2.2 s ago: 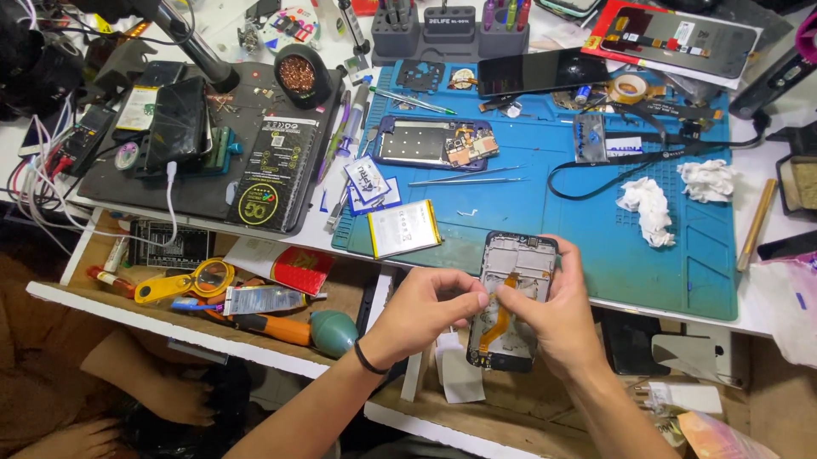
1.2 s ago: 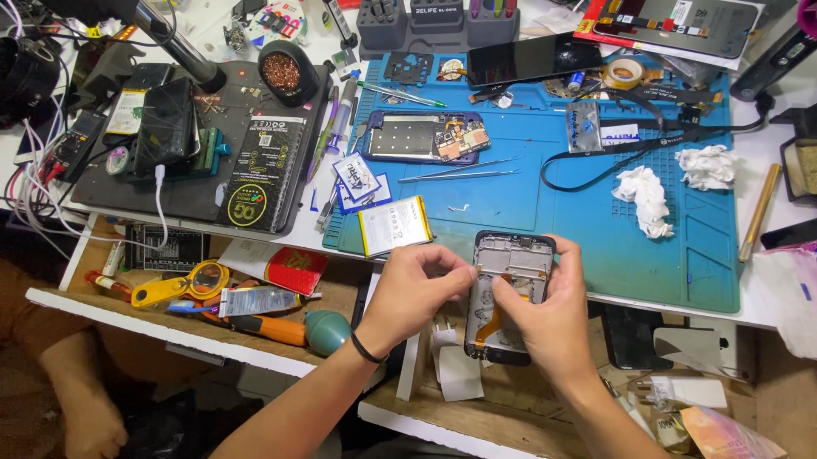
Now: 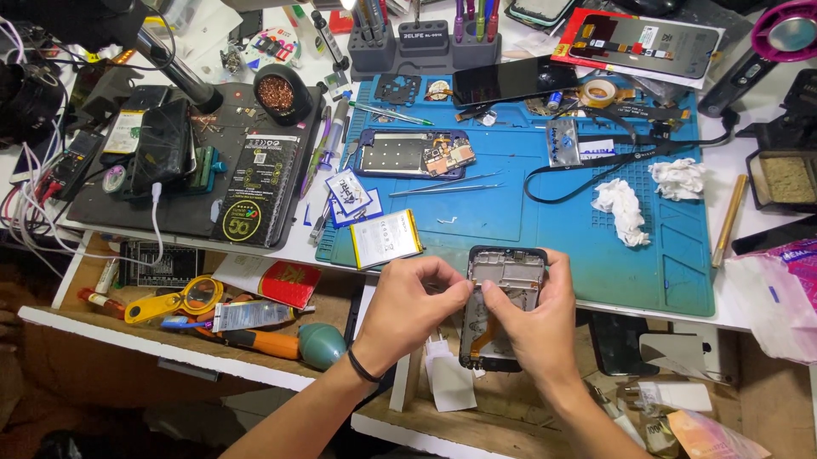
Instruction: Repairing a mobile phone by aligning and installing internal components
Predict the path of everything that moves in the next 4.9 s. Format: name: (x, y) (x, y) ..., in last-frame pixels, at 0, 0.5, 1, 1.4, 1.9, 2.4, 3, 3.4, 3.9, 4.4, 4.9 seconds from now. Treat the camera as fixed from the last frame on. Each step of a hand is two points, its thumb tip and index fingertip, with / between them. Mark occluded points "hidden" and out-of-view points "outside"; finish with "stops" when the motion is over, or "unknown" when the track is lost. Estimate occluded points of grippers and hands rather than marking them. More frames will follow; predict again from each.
left hand: (466, 284)/(463, 295) (465, 287)/(462, 298) (469, 287)/(465, 298) (469, 287)/(465, 301) (469, 285)/(465, 298) (473, 285)/(469, 297) (469, 284)/(466, 296) (473, 287)/(469, 300) (475, 281)/(476, 293) (466, 277)/(477, 284) (475, 282)/(480, 265)
right hand: (486, 285)/(519, 256) (481, 287)/(520, 257) (481, 287)/(520, 257) (479, 289)/(519, 257) (482, 286)/(521, 258) (483, 285)/(522, 258) (487, 289)/(524, 257) (484, 286)/(525, 257) (487, 283)/(530, 258) (489, 282)/(531, 257) (498, 277)/(538, 252)

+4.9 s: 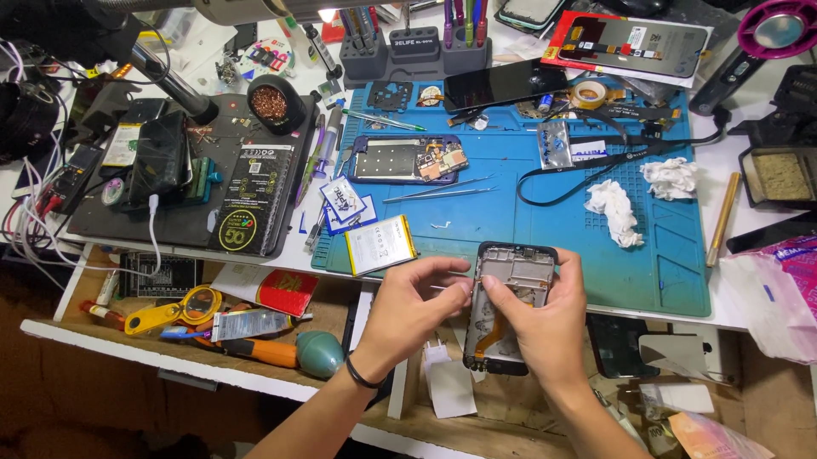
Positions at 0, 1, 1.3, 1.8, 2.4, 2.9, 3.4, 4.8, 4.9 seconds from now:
black phone frame with orange flex cable: (509, 309) (521, 295) stops
left hand: (467, 286)/(472, 269) (488, 278)/(485, 278) (488, 275)/(487, 280) (488, 273)/(485, 281) (487, 274)/(484, 283) (488, 277)/(485, 287) (485, 277)/(482, 285) (490, 281)/(483, 290) (483, 279)/(480, 288)

